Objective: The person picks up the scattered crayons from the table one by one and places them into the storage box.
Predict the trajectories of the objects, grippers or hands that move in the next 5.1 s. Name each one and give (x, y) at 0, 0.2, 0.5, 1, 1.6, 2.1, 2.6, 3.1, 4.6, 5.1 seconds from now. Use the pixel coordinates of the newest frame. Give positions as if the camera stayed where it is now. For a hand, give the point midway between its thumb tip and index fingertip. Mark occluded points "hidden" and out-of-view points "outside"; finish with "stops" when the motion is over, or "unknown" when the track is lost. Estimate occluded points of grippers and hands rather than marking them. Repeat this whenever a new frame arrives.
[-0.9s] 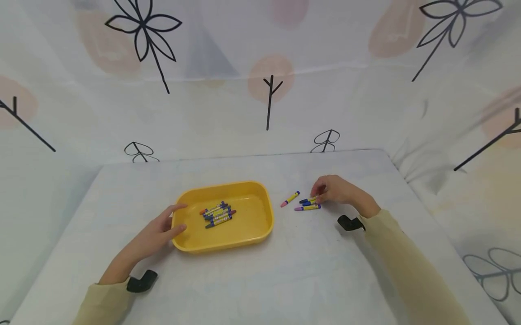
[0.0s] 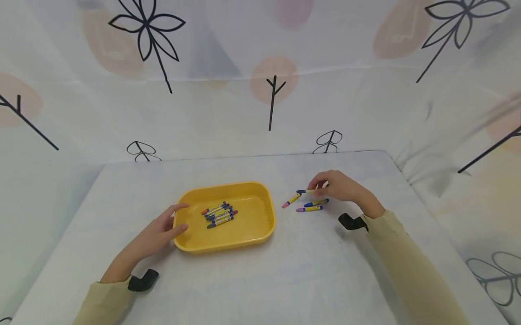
dark blue crayon: (308, 190) (302, 187) (285, 183) (242, 180) (216, 192) (222, 219) (226, 225) (241, 237) stops
right hand: (319, 193) (313, 189) (295, 185) (251, 182) (225, 196) (233, 220) (235, 222) (240, 204) (325, 205) (324, 204)

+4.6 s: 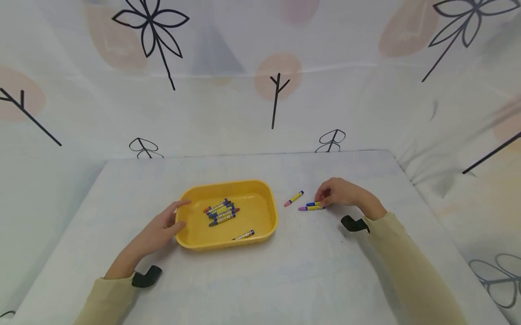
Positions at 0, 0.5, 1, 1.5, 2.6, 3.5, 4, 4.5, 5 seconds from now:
blue crayon: (317, 203) (317, 202) (309, 186) (259, 175) (219, 207) stops
right hand: (327, 204) (327, 203) (317, 187) (267, 177) (226, 208) (232, 194) (288, 180) (320, 201) (321, 209)

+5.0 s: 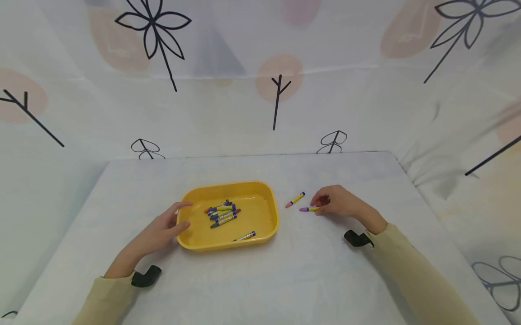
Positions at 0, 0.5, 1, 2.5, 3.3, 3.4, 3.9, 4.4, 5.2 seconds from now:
purple crayon: (312, 209) (312, 201) (295, 185) (222, 194) (218, 201) stops
right hand: (322, 210) (323, 203) (306, 188) (229, 196) (228, 203) (228, 201) (264, 182) (309, 190) (309, 199)

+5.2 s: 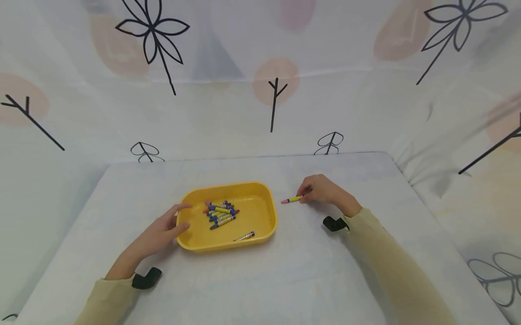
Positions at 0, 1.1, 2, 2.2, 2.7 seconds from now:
pink crayon: (294, 199) (261, 172) (218, 196) (218, 200) (219, 206)
right hand: (307, 200) (272, 174) (231, 200) stops

